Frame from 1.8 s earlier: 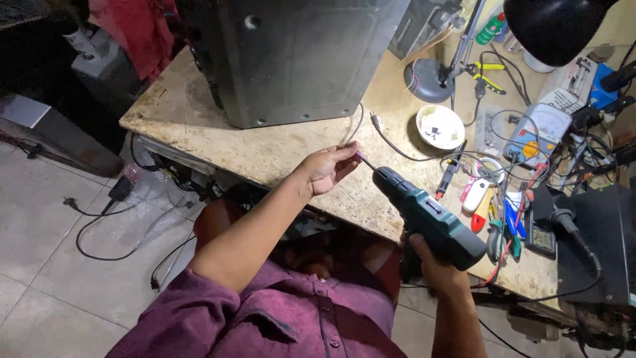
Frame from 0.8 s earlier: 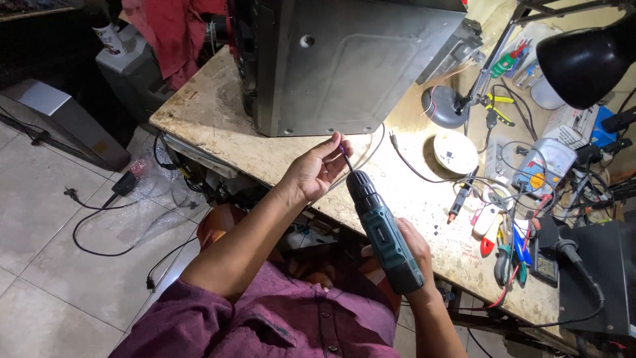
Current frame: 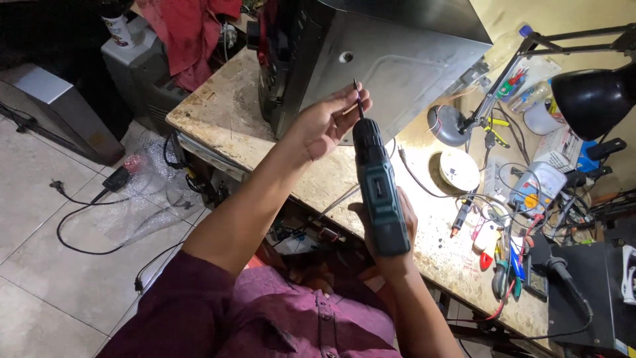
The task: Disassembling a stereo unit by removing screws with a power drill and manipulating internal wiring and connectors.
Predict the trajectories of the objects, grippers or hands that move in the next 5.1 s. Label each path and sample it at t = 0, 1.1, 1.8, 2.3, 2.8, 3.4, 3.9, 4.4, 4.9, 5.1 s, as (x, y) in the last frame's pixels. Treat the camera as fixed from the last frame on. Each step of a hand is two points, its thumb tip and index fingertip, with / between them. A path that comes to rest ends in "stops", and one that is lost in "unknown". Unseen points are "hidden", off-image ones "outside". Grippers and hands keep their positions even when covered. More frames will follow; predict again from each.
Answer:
teal cordless power drill: (379, 189) (380, 159) (378, 157) (380, 154) (488, 219) (507, 206) (524, 233) (493, 262) (463, 259) (458, 261)
left hand: (356, 92)/(358, 85) (353, 24)/outside (353, 23)/outside (352, 26)/(350, 5) unknown
right hand: (347, 206)/(374, 198) (349, 176)/(372, 156) (350, 173)/(367, 159) (351, 173)/(375, 151) (463, 216)/(459, 212) (496, 197)/(491, 204) (510, 228)/(498, 240) (463, 255)/(460, 266) (434, 267)/(438, 269) (440, 274)/(445, 269)

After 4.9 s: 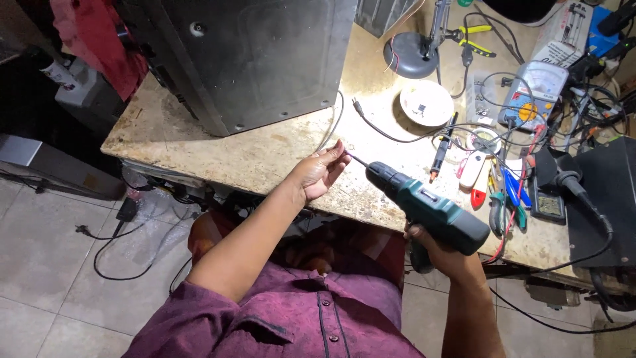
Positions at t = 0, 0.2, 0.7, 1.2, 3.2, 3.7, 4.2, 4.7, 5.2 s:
teal cordless power drill: (429, 207) (418, 211) (383, 209) (363, 169) (358, 164) (357, 165) (403, 187) (429, 188) (445, 210)
left hand: (341, 142)/(344, 148) (339, 141)/(342, 149) (335, 129)/(336, 135) (329, 117)/(327, 113) unknown
right hand: (395, 224)/(408, 223) (398, 231)/(408, 223) (404, 200)/(387, 182) (379, 161)/(374, 152) (387, 155)/(374, 146) (386, 158)/(370, 140) (439, 194)/(418, 169) (440, 218)/(445, 179) (415, 176)/(424, 134)

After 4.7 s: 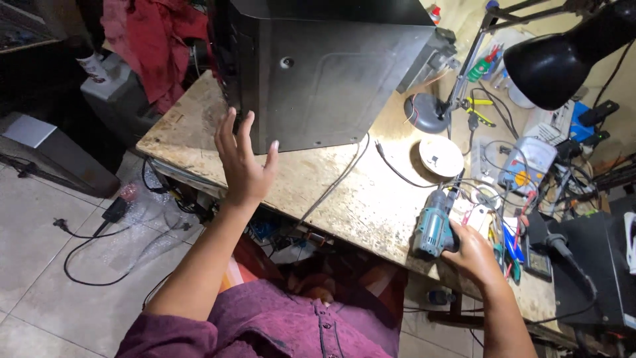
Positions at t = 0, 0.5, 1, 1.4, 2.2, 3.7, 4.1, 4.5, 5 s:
teal cordless power drill: (437, 228) (468, 246) stops
black box-shaped stereo unit: (313, 70) (313, 70) (313, 57) (285, 67) (284, 56) (298, 36) (295, 65) (307, 67) (316, 91)
left hand: (273, 142)/(251, 113) (284, 147)/(246, 115) (316, 152)/(270, 124) (236, 130)/(214, 110) (313, 168)/(267, 139) (219, 92)/(195, 76) (301, 146)/(246, 105) (286, 152)/(238, 104) (251, 159)/(209, 133)
right hand: (443, 257)/(450, 222) (434, 214)/(446, 178) (394, 62)/(402, 64) (323, 121)/(358, 109) (407, 35)/(391, 43) (386, 54)/(388, 50) (400, 27)/(382, 30) (403, 39)/(393, 44) (420, 201)/(421, 164)

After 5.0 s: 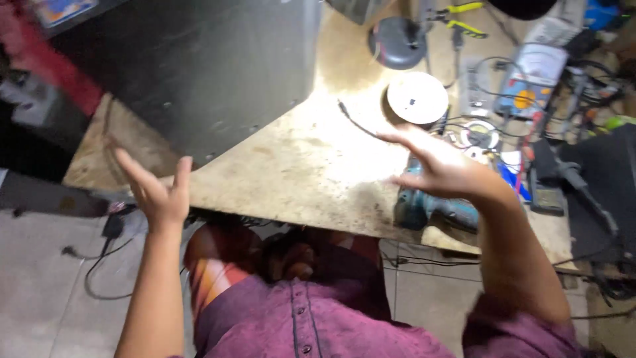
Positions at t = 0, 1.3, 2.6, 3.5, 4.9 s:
teal cordless power drill: (422, 204) (480, 144) (322, 267) (324, 253) (381, 178)
left hand: (189, 166)/(125, 152) (198, 162)/(172, 156) (311, 150)/(314, 146) (289, 142)/(289, 139) (305, 31)/(310, 20)
right hand: (382, 178)/(378, 129) (453, 140)/(452, 156) (365, 204)/(381, 204) (359, 213)/(354, 207) (358, 143)/(352, 151)

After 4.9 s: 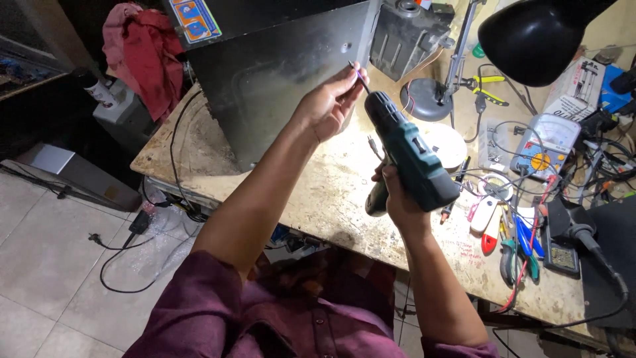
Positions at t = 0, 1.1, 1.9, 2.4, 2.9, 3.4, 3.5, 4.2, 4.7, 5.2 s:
teal cordless power drill: (408, 154) (412, 128) (411, 125) (406, 123) (410, 214) (403, 240) (403, 241) (378, 242) (362, 244) (305, 247)
left hand: (355, 74)/(359, 67) (354, 62)/(355, 59) (318, 19)/(339, 20) (325, 31)/(333, 33) (331, 168)/(334, 156) (322, 166)/(318, 169) (319, 167)/(317, 170) (296, 188)/(299, 187) (274, 189)/(277, 197) (266, 166)/(271, 173)
right hand: (385, 166)/(378, 173) (390, 139)/(387, 135) (388, 140)/(390, 131) (382, 144)/(381, 147) (391, 213)/(389, 231) (372, 249)/(378, 252) (372, 248)/(376, 250) (371, 257)/(361, 254) (353, 261)/(348, 265) (317, 237)/(306, 219)

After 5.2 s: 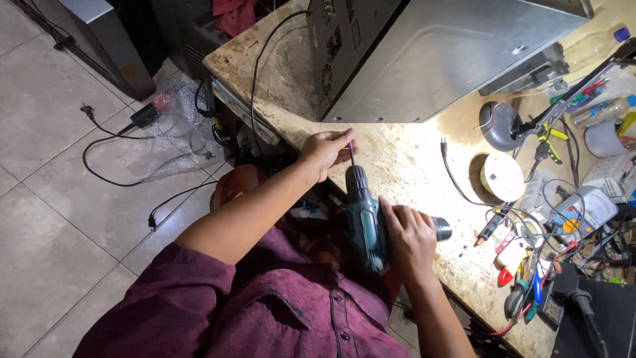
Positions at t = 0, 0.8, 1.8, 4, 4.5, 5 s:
teal cordless power drill: (370, 224) (358, 202) (356, 201) (339, 194) (343, 192) (425, 251)
left hand: (355, 128)/(350, 135) (344, 133)/(338, 120) (329, 114)/(327, 111) (403, 37)/(397, 29) unknown
right hand: (385, 219)/(382, 198) (379, 198)/(370, 178) (376, 194)/(370, 184) (354, 197)/(322, 184) (357, 193)/(326, 181) (428, 249)/(392, 248)

